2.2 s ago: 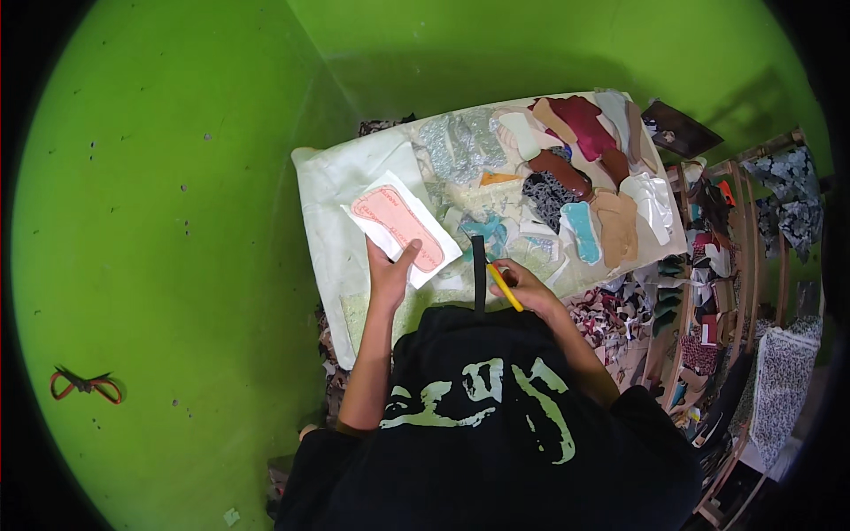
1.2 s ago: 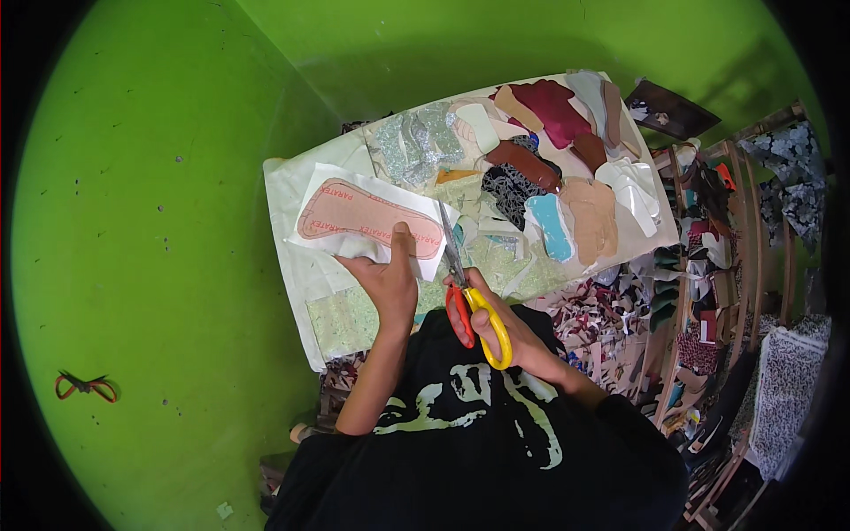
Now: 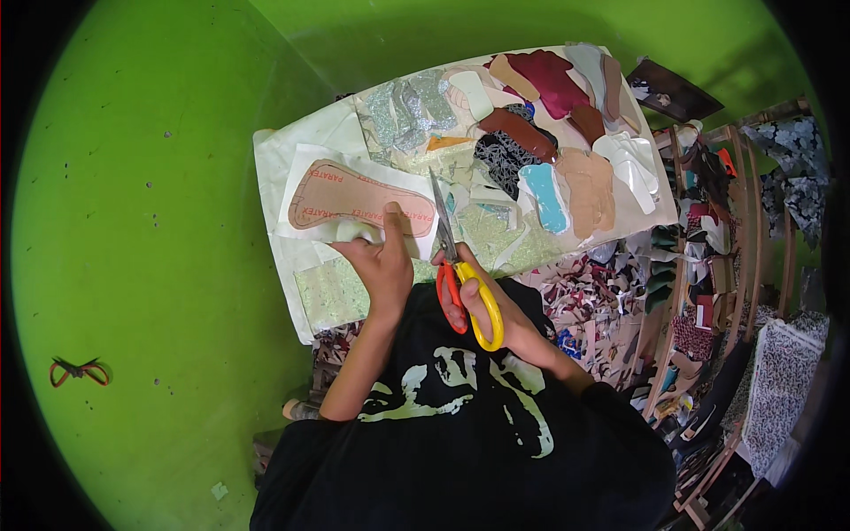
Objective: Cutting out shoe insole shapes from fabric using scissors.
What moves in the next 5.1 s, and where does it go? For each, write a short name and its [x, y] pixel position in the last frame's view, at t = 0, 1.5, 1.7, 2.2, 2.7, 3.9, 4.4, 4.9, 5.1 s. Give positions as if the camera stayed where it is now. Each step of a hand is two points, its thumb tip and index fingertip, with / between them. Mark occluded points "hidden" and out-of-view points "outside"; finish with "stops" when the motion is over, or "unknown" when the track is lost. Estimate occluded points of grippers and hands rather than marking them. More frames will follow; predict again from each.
pink insole template with white fabric: [361, 203] [366, 199] [369, 198] [369, 198] [375, 192] [412, 214] [417, 213] [411, 213] [407, 215]
scissors with red and yellow handles: [454, 264] [459, 288] [457, 286] [456, 280] [455, 271] [469, 265] [475, 265] [472, 271] [472, 272]
left hand: [392, 208]/[331, 200] [394, 216]/[346, 194] [395, 220]/[346, 194] [396, 218]/[342, 184] [403, 215]/[350, 177] [431, 228]/[375, 186] [441, 234]/[417, 180] [438, 237]/[397, 173] [437, 238]/[390, 169]
right hand: [475, 277]/[435, 267] [465, 310]/[448, 285] [462, 310]/[446, 281] [456, 301]/[447, 272] [447, 297]/[449, 270] [462, 284]/[461, 265] [471, 289]/[469, 269] [463, 307]/[468, 271] [456, 309]/[466, 266]

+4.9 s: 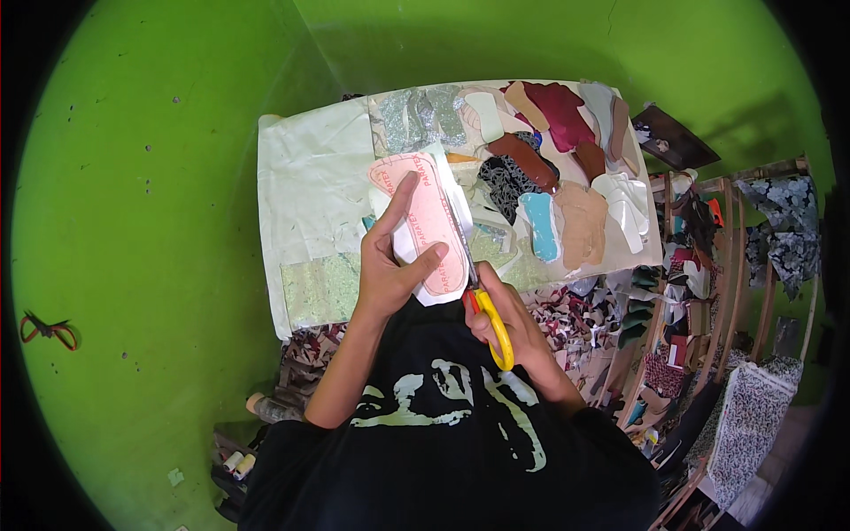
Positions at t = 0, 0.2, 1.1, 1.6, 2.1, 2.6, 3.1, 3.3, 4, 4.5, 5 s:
pink insole template with white fabric: [425, 223] [423, 224] [432, 234] [437, 247] [442, 254] [404, 253] [339, 263] [319, 263] [279, 250] [302, 263] [311, 248]
scissors with red and yellow handles: [475, 288] [475, 289] [480, 291] [480, 290] [482, 280] [443, 277] [368, 276] [351, 283] [345, 308] [361, 294] [348, 288]
left hand: [449, 251]/[416, 181] [451, 251]/[411, 176] [455, 267]/[427, 189] [459, 279]/[431, 199] [461, 289]/[438, 211] [426, 282]/[395, 209] [356, 289]/[334, 218] [338, 291]/[317, 224] [283, 252]/[273, 217] [300, 241]/[292, 210] [310, 226]/[310, 201]
right hand: [466, 322]/[468, 287] [459, 322]/[468, 283] [477, 316]/[462, 278] [487, 312]/[455, 278] [489, 295]/[463, 276] [443, 302]/[441, 260] [352, 284]/[370, 278] [331, 291]/[353, 296] [313, 340]/[332, 303] [322, 308]/[341, 276] [324, 308]/[356, 292]

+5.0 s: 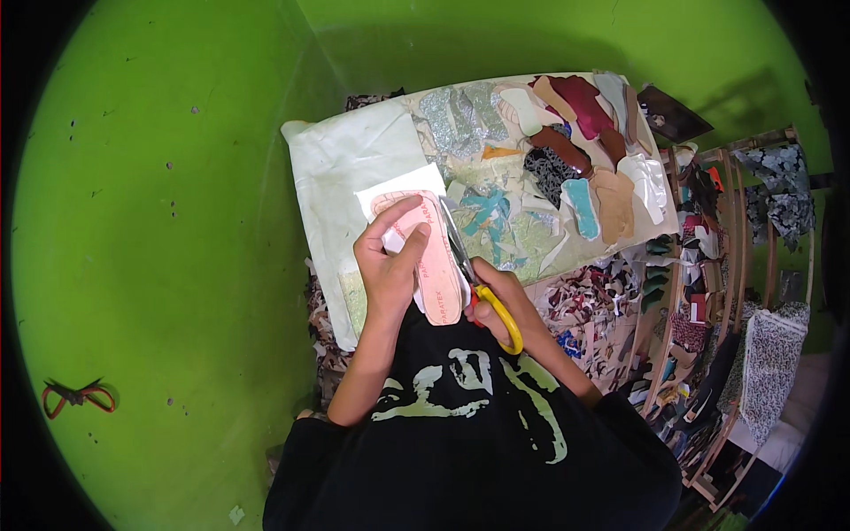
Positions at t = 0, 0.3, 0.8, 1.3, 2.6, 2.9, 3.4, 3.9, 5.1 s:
pink insole template with white fabric: [426, 251] [428, 247] [434, 247] [431, 247] [414, 276] [413, 277] [411, 282] [410, 276] [399, 298]
scissors with red and yellow handles: [475, 284] [470, 256] [474, 246] [484, 243] [491, 269] [491, 271] [498, 271] [492, 271] [480, 273]
left hand: [424, 229]/[418, 204] [430, 223]/[423, 199] [437, 221]/[431, 196] [438, 226]/[434, 206] [430, 267]/[450, 246] [431, 275]/[456, 255] [435, 276]/[457, 242] [433, 271]/[445, 236] [421, 296]/[435, 263]
right hand: [469, 306]/[471, 288] [466, 276]/[463, 257] [461, 268]/[472, 249] [475, 272]/[472, 246] [498, 301]/[485, 271] [490, 304]/[482, 264] [487, 301]/[494, 262] [486, 310]/[490, 264] [477, 315]/[483, 280]

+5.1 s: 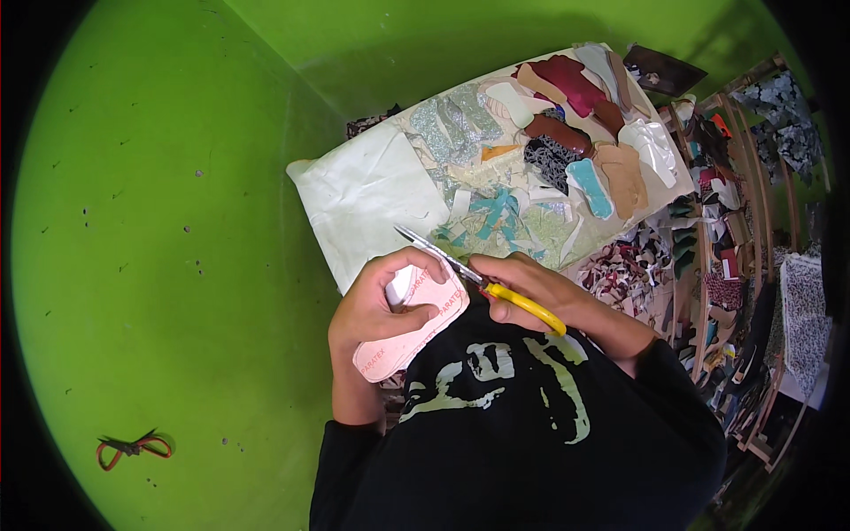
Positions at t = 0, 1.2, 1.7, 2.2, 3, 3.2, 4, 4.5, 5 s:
pink insole template with white fabric: [410, 319] [405, 291] [411, 245] [464, 261] [412, 238] [376, 232] [383, 232] [409, 229] [458, 214]
scissors with red and yellow handles: [482, 283] [485, 262] [474, 247] [537, 202] [505, 188] [486, 254] [478, 260] [500, 258] [550, 255]
left hand: [432, 313]/[438, 281] [424, 284]/[415, 252] [404, 220]/[370, 200] [438, 278]/[437, 244] [439, 258]/[391, 212] [410, 232]/[349, 219] [414, 227]/[358, 220] [445, 225]/[378, 218] [494, 220]/[418, 210]
right hand: [482, 325]/[489, 288] [480, 311]/[471, 275] [456, 283]/[457, 252] [503, 221]/[511, 193] [485, 205]/[488, 189] [490, 265]/[468, 249] [481, 280]/[466, 268] [521, 274]/[488, 265] [550, 278]/[536, 254]

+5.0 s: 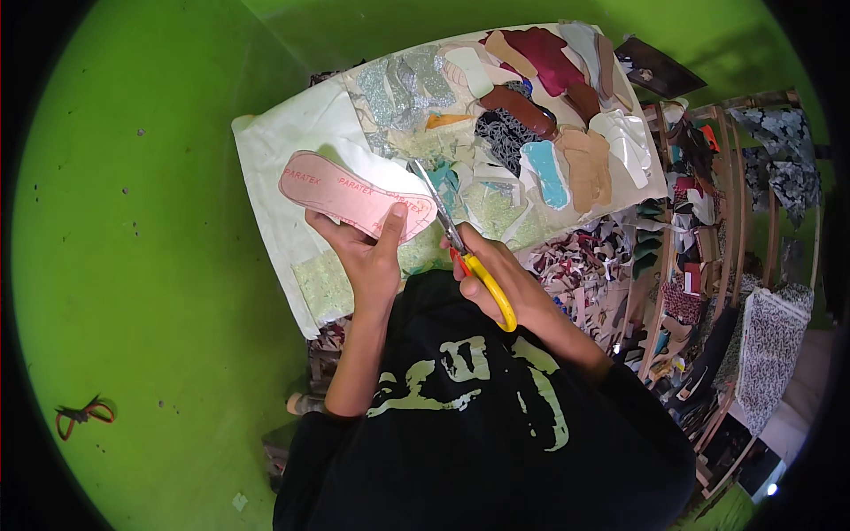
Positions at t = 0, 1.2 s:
pink insole template with white fabric: [359, 194] [410, 173]
scissors with red and yellow handles: [462, 252] [505, 255]
left hand: [398, 205]/[318, 186] [442, 204]/[382, 147]
right hand: [452, 284]/[452, 246] [503, 292]/[489, 256]

